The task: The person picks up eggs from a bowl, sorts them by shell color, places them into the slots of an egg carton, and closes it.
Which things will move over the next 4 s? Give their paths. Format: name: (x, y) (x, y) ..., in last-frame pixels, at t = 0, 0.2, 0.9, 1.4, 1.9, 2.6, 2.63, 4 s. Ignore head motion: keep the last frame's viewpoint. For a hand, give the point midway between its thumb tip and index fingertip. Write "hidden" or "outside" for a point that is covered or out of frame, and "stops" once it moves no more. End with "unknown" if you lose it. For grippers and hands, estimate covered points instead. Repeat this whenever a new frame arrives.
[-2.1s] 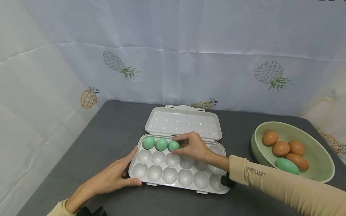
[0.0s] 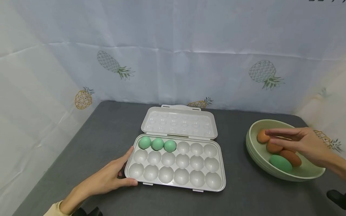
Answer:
green egg: (281, 163) (281, 163) (281, 163) (280, 163) (278, 162) (266, 155) (265, 154) (260, 148)
right hand: (274, 136) (280, 139) (280, 152) (280, 157) (277, 164) (262, 155) (262, 155) (259, 147)

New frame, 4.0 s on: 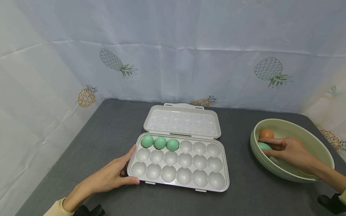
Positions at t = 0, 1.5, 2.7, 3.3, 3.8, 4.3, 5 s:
green egg: (264, 148) (261, 129) (225, 130) (204, 137) (195, 142) (192, 144) (186, 145)
right hand: (264, 147) (264, 129) (224, 129) (202, 137) (193, 144) (189, 145) (183, 148)

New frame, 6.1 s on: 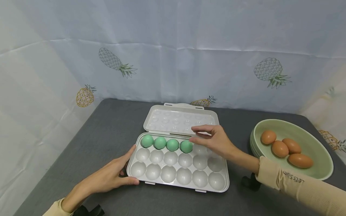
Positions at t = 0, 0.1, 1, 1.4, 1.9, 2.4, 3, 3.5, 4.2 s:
brown egg: (279, 149) (279, 149) (279, 149) (279, 149) (279, 149) (277, 149) (274, 143) (268, 138) (265, 139)
right hand: (192, 136) (197, 131) (280, 122) (288, 137) (284, 143) (275, 145) (271, 142) (269, 136) (267, 137)

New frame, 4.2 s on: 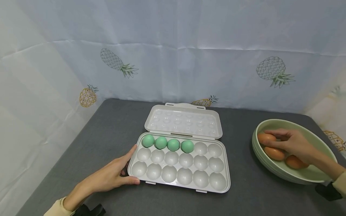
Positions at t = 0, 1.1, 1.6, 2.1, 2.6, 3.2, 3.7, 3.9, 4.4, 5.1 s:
brown egg: (267, 139) (276, 126) (272, 118) (259, 117) (242, 120) (210, 125) (195, 128) (190, 128) (172, 136) (155, 144)
right hand: (269, 137) (276, 123) (273, 115) (260, 115) (241, 117) (208, 124) (193, 128) (189, 126) (169, 135) (149, 144)

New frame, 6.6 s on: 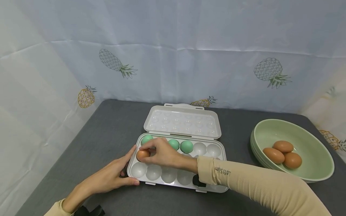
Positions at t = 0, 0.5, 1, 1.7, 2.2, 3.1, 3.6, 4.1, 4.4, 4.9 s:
brown egg: (274, 155) (274, 155) (274, 155) (274, 155) (274, 155) (274, 155) (272, 153) (266, 147) (265, 142) (264, 141)
right hand: (137, 157) (140, 151) (161, 140) (255, 118) (281, 127) (276, 145) (268, 149) (264, 145) (262, 140) (263, 139)

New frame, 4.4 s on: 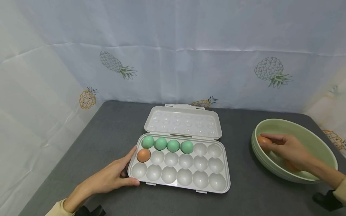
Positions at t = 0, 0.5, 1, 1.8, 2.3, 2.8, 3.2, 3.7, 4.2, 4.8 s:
brown egg: (265, 143) (265, 141) (266, 134) (260, 120) (233, 122) (211, 131) (199, 139) (176, 151) (159, 154) (157, 157)
right hand: (263, 141) (264, 139) (267, 131) (262, 117) (235, 118) (210, 128) (197, 138) (171, 152) (154, 156) (150, 161)

